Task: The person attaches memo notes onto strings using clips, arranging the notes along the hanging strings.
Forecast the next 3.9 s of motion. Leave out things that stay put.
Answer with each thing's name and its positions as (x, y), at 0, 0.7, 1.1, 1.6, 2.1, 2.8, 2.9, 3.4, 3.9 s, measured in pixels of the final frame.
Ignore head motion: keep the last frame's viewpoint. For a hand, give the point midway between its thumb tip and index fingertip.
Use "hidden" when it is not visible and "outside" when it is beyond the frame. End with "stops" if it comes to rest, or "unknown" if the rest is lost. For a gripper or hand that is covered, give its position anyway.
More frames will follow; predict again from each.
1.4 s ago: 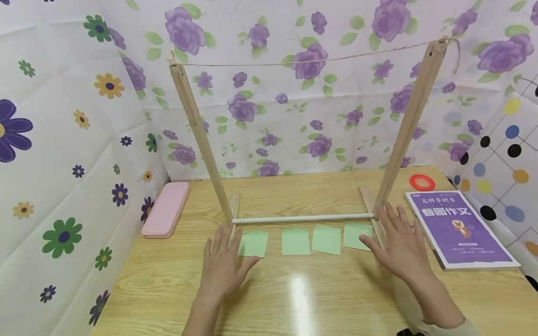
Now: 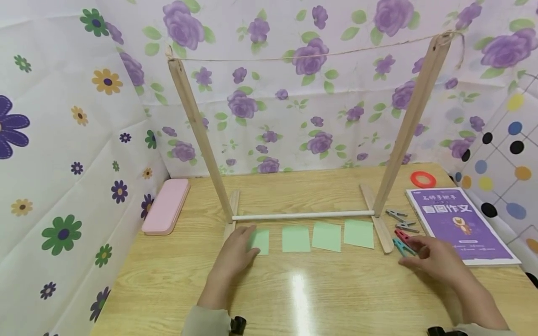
green memo note: (260, 241) (259, 249) (252, 234) (251, 224) (249, 216) (247, 195) (246, 193) (244, 173) (235, 148)
light blue clothespin: (403, 247) (410, 243) (414, 246) (409, 234) (388, 215) (345, 179) (339, 172) (311, 146) (283, 112)
left hand: (255, 236) (251, 243) (247, 235) (240, 224) (236, 213) (235, 196) (234, 193) (229, 177) (219, 156)
right hand: (395, 249) (405, 244) (409, 232) (408, 223) (391, 209) (350, 174) (344, 167) (314, 142) (285, 106)

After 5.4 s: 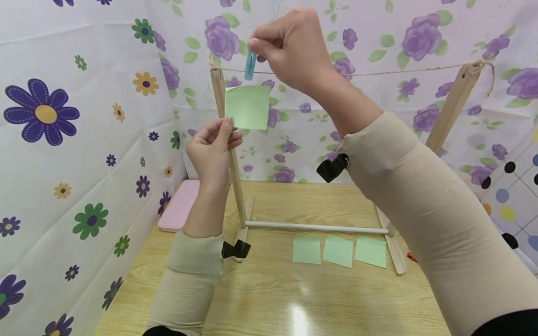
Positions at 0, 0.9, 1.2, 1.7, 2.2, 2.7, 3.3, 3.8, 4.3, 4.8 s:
green memo note: (247, 107) (246, 99) (243, 99) (240, 99) (241, 99) (233, 106) stops
light blue clothespin: (250, 64) (246, 72) (245, 71) (237, 72) (238, 77) stops
left hand: (229, 119) (228, 113) (226, 114) (223, 113) (224, 114) (229, 124) (236, 138) (265, 179) (284, 212) (298, 234)
right hand: (247, 51) (241, 63) (241, 62) (230, 66) (241, 42) (279, 108) (329, 165) (368, 190) (397, 214) (406, 236)

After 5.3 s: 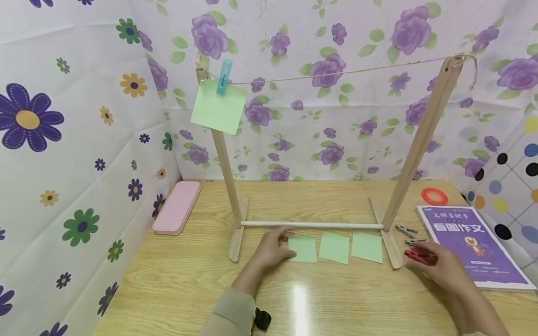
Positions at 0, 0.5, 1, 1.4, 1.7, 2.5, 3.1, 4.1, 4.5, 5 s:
green memo note: (303, 248) (302, 248) (301, 250) (301, 249) (297, 245) (288, 219) (286, 190) (281, 145) (282, 135) (280, 125)
red clothespin: (418, 257) (418, 258) (421, 259) (427, 253) (428, 242) (407, 223) (381, 197) (339, 123) (323, 105) (299, 68)
left hand: (293, 239) (292, 241) (289, 248) (289, 246) (280, 246) (280, 216) (276, 193) (267, 154) (269, 146) (266, 137)
right hand: (402, 250) (412, 259) (416, 260) (424, 248) (428, 239) (410, 218) (382, 190) (340, 121) (325, 100) (298, 62)

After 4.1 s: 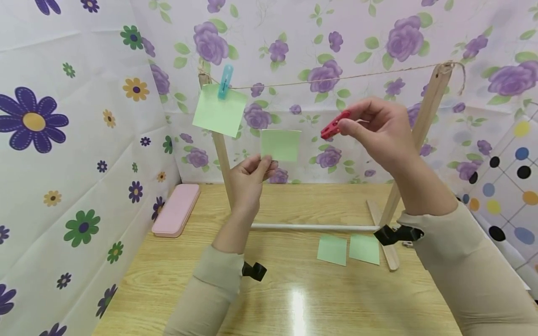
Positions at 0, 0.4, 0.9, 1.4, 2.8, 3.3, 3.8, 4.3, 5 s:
green memo note: (280, 146) (281, 136) (277, 127) (278, 124) (277, 111) (275, 112) (275, 110) (277, 116) (276, 118)
red clothespin: (335, 125) (320, 108) (295, 74) (281, 78) (275, 84) (274, 86) (274, 84) (273, 92) (273, 92)
left hand: (267, 156) (268, 148) (265, 139) (266, 136) (266, 128) (266, 129) (265, 128) (267, 128) (271, 132)
right hand: (337, 124) (322, 104) (296, 68) (277, 67) (269, 76) (269, 79) (269, 75) (287, 61) (324, 140)

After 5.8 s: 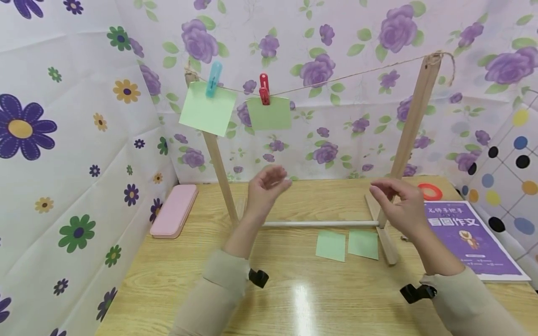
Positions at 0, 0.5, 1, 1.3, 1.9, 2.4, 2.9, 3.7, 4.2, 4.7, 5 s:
green memo note: (330, 245) (330, 245) (330, 245) (331, 246) (326, 253) (324, 254) (322, 255) (320, 256) (320, 242) (307, 211) (302, 199)
gray clothespin: (405, 237) (405, 237) (405, 237) (412, 240) (411, 244) (414, 239) (426, 237) (436, 232) (438, 230) (445, 204) (452, 182)
left hand: (283, 174) (307, 215) (318, 234) (320, 238) (315, 249) (313, 250) (312, 252) (309, 250) (309, 238) (298, 207) (293, 196)
right hand: (366, 188) (391, 207) (405, 230) (406, 239) (409, 245) (415, 239) (429, 232) (441, 229) (444, 225) (451, 197) (458, 175)

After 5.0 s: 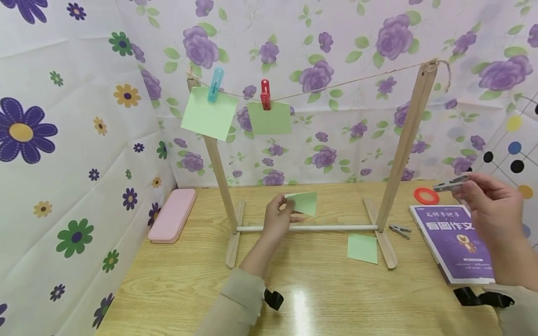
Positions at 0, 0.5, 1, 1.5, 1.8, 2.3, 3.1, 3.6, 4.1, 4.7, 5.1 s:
green memo note: (303, 203) (315, 183) (323, 161) (323, 145) (323, 137) (321, 128) (322, 123) (321, 121) (322, 121) stops
gray clothespin: (451, 184) (429, 153) (397, 112) (352, 72) (331, 69) (325, 82) (325, 86) (322, 91) stops
left hand: (292, 199) (299, 184) (306, 168) (305, 155) (304, 148) (304, 141) (303, 134) (302, 135) (303, 136) (306, 136) (309, 139)
right hand: (455, 178) (438, 148) (405, 103) (354, 60) (328, 53) (318, 68) (316, 72) (314, 78) (313, 85) (312, 71) (350, 54)

